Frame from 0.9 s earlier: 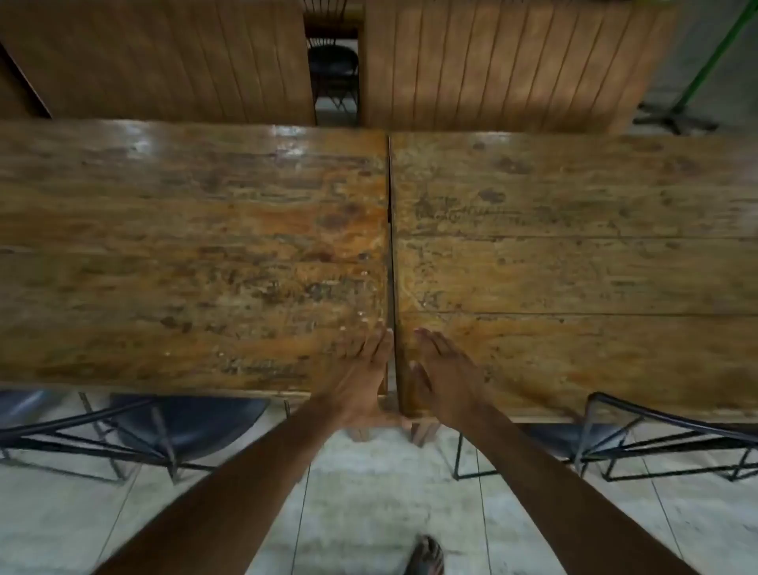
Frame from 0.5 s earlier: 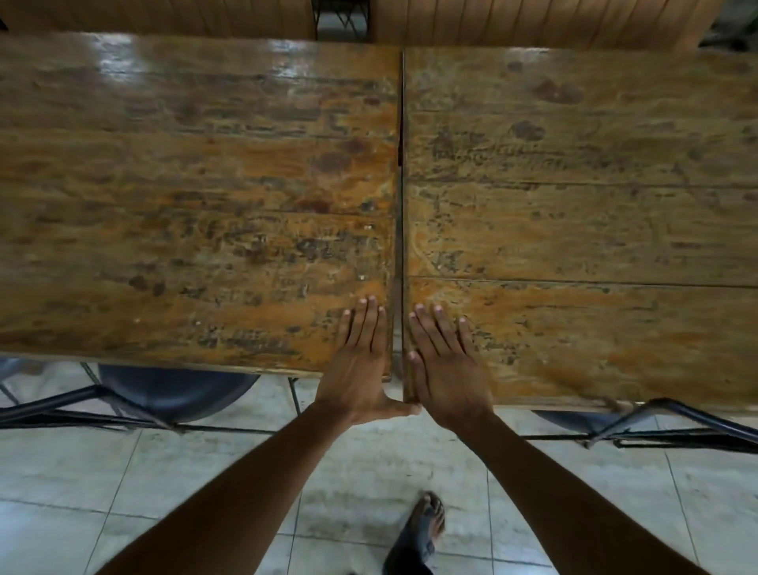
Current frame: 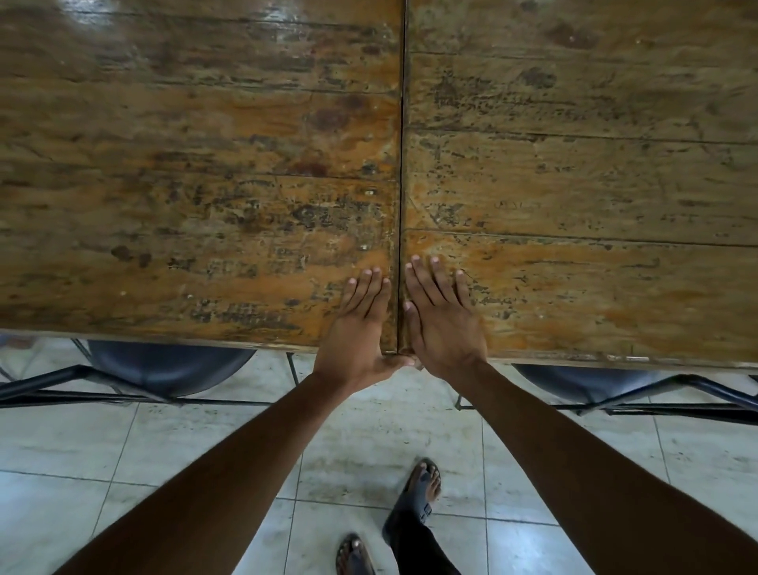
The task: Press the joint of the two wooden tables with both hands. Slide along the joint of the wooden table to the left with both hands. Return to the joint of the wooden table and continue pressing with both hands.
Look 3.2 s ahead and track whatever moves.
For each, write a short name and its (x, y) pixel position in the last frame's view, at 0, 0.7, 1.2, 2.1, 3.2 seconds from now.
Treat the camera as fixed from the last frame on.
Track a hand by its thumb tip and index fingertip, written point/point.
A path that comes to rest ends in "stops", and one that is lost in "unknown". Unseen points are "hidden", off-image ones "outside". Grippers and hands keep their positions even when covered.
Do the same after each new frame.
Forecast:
worn wooden plank table: (586, 178) (601, 160) (601, 160) hidden hidden
left hand: (428, 356)/(384, 282) (348, 318)/(312, 235) outside outside outside
right hand: (412, 303)/(413, 266) (366, 280)/(363, 221) outside outside outside

